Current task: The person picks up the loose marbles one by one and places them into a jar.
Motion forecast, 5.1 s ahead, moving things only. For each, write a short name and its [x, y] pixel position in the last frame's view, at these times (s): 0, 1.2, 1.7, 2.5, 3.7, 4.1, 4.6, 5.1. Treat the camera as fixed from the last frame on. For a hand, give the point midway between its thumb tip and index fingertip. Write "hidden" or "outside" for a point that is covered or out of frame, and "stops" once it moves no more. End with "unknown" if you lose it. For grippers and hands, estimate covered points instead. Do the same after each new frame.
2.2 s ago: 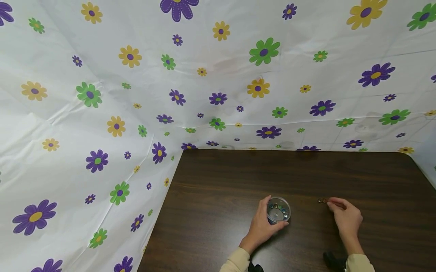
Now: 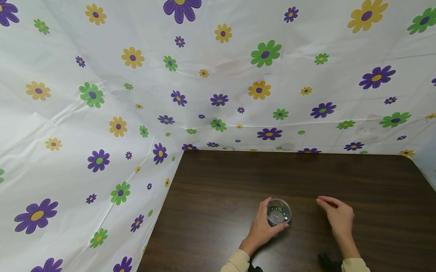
small reddish glass marble: [317, 199] [285, 204] [282, 206] [282, 219] stops
right hand: [323, 200] [290, 204] [287, 206] [290, 205] [299, 204] [303, 204] [311, 204] [327, 205]

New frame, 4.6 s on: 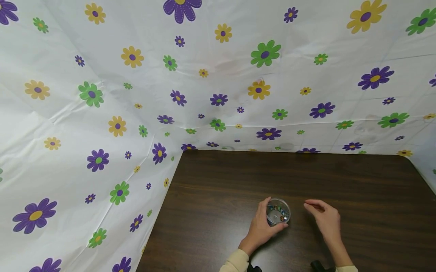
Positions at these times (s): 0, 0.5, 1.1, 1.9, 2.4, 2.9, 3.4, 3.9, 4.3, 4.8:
small dark glass marble: [319, 203] [319, 203] [319, 203] [319, 202] [318, 203] [315, 207] [308, 210] [309, 204] [301, 199] [285, 203]
right hand: [310, 204] [326, 205] [333, 207] [327, 203] [324, 204] [312, 208] [312, 212] [314, 204] [306, 200] [290, 203]

